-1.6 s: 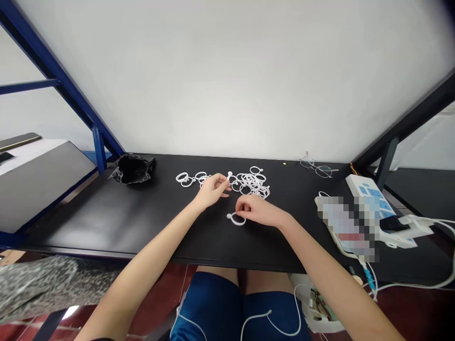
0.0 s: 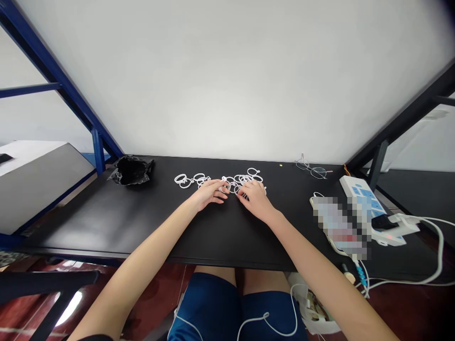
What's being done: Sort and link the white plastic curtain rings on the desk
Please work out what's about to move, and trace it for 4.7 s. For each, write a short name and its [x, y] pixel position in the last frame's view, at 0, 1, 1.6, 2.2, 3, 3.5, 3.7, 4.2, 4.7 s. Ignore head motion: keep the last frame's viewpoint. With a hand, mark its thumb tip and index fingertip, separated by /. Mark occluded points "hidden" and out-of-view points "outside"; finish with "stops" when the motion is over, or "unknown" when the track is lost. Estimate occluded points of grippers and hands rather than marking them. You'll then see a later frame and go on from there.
bunch of white plastic curtain rings: [225, 186] [228, 185] [231, 193] [235, 196] [237, 194] [236, 196] [235, 196] [232, 203] [230, 207]
left hand: [226, 180]/[228, 185] [233, 188]/[234, 189] [236, 189]/[236, 198] [238, 191]/[236, 203] [239, 203]/[245, 201] [236, 194]/[237, 208] [235, 193]/[228, 205] [232, 191]/[222, 204] [232, 198]/[222, 208]
right hand: [239, 194]/[239, 198] [240, 192]/[234, 195] [238, 192]/[235, 191] [238, 194]/[234, 193] [239, 193]/[238, 200] [235, 200]/[231, 192] [235, 204]/[237, 200] [237, 200]/[227, 205] [235, 203]/[224, 210]

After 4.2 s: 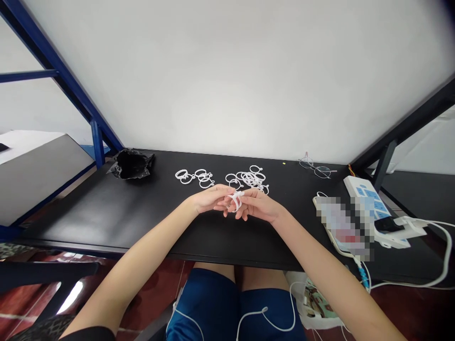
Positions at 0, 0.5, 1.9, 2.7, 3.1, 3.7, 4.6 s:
bunch of white plastic curtain rings: [235, 201] [233, 206] [220, 168] [188, 170] [190, 171] [190, 171] hidden
left hand: [235, 189]/[224, 202] [234, 196]/[224, 206] [217, 163]/[218, 176] [195, 166]/[191, 170] [231, 184]/[232, 178] [231, 191]/[232, 193] [231, 181]/[231, 184]
right hand: [240, 198]/[229, 203] [238, 201]/[226, 208] [255, 173]/[248, 169] [256, 173]/[256, 171] [263, 171]/[262, 171] [262, 172]/[262, 172] [243, 187]/[241, 189]

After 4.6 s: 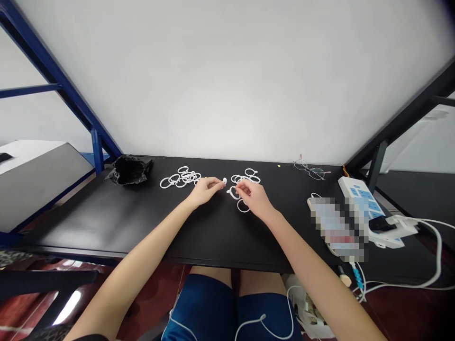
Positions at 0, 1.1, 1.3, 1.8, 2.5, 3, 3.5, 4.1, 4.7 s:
bunch of white plastic curtain rings: [223, 183] [225, 189] [226, 191] [227, 194] [226, 195] [225, 194] [225, 206] [230, 193] [226, 197]
white plastic curtain ring: [243, 206] [244, 203] [242, 200] [230, 195] hidden hidden hidden hidden hidden
left hand: [225, 184]/[225, 187] [229, 189]/[229, 183] [230, 190]/[230, 188] [229, 187]/[229, 187] [232, 192]/[231, 188] [229, 193]/[228, 188] [226, 206]/[231, 190] [227, 193]/[233, 179] [225, 195]/[226, 198]
right hand: [236, 189]/[234, 191] [243, 200]/[243, 199] [241, 196]/[241, 199] [231, 194]/[229, 189] [230, 194]/[231, 194] [233, 193]/[229, 190] [230, 208]/[227, 186] [230, 195]/[232, 197] [224, 199]/[223, 206]

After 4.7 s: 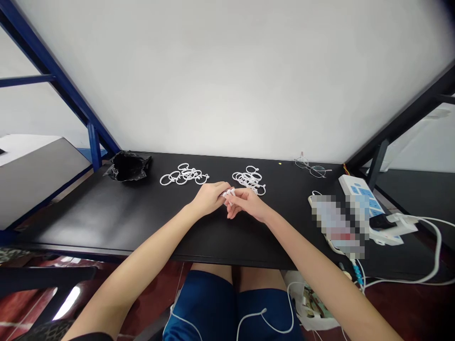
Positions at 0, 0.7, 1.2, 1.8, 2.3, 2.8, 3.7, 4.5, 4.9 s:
bunch of white plastic curtain rings: [228, 194] [224, 191] [210, 175] [188, 178] [190, 179] [191, 181] [191, 181] hidden hidden
bunch of white plastic curtain rings: hidden hidden hidden [250, 194] [250, 194] [250, 193] [235, 188] stops
left hand: [227, 192]/[228, 195] [232, 188]/[228, 199] [213, 172]/[216, 178] [186, 177]/[189, 176] [203, 167]/[203, 162] [234, 200]/[238, 200] [238, 194]/[240, 192] [235, 186]/[240, 193] [235, 190]/[241, 195]
right hand: [227, 197]/[225, 204] [228, 200]/[225, 213] [242, 176]/[237, 179] [246, 175]/[243, 179] [271, 164]/[270, 165] [253, 192]/[251, 190] [239, 187]/[238, 185] [235, 192]/[231, 189] [236, 192]/[233, 189]

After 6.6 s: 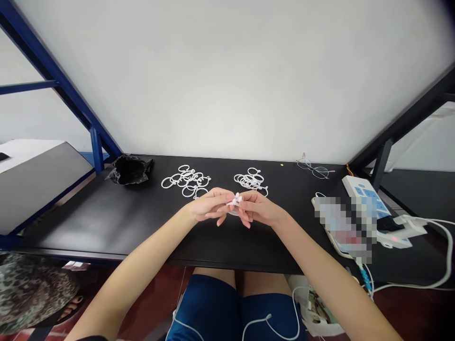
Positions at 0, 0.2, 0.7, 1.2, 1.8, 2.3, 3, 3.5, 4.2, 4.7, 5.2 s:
bunch of white plastic curtain rings: [235, 203] [239, 203] [241, 205] [193, 168] [196, 174] [198, 179] hidden hidden hidden hidden hidden
bunch of white plastic curtain rings: hidden hidden hidden [248, 181] [248, 181] [250, 186] [257, 177] [241, 180] [237, 180] [240, 191] [239, 189]
left hand: [235, 196]/[232, 210] [234, 196]/[232, 215] [232, 198]/[226, 217] [196, 168]/[194, 177] [213, 174]/[214, 177] [229, 188]/[233, 185] [240, 183]/[238, 184] [238, 179]/[240, 181] [243, 187]/[242, 185] [246, 185]/[247, 198] [243, 187]/[250, 192]
right hand: [240, 205]/[240, 213] [247, 204]/[247, 219] [256, 200]/[258, 219] [259, 172]/[258, 174] [250, 184]/[251, 178] [248, 187]/[249, 188] [258, 174]/[262, 175] [244, 188]/[242, 188] [243, 188]/[243, 184] [243, 191]/[239, 193] [243, 188]/[238, 186]

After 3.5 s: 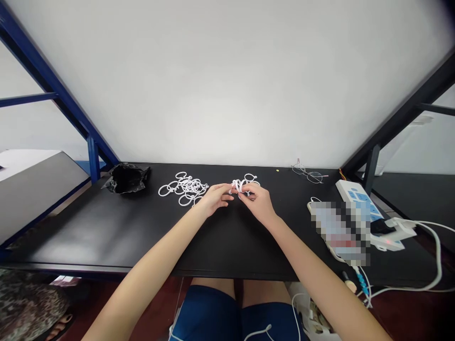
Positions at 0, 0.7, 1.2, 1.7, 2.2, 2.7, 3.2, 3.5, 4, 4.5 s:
bunch of white plastic curtain rings: [237, 187] [233, 187] [236, 197] [236, 196] [236, 199] [235, 199] [232, 209] [233, 216] [230, 216] [231, 204]
left hand: [235, 185]/[236, 187] [240, 193]/[238, 191] [242, 191]/[243, 205] [239, 194]/[246, 198] [237, 195]/[247, 201] [233, 203]/[238, 209] [232, 208]/[233, 224] [236, 218]/[232, 231] [233, 209]/[236, 219] [240, 185]/[235, 196]
right hand: [240, 194]/[238, 194] [239, 194]/[239, 191] [240, 198]/[235, 199] [239, 194]/[234, 193] [241, 196]/[233, 192] [239, 199]/[236, 193] [237, 211]/[232, 200] [238, 218]/[237, 212] [239, 217]/[239, 214] [231, 207]/[229, 205]

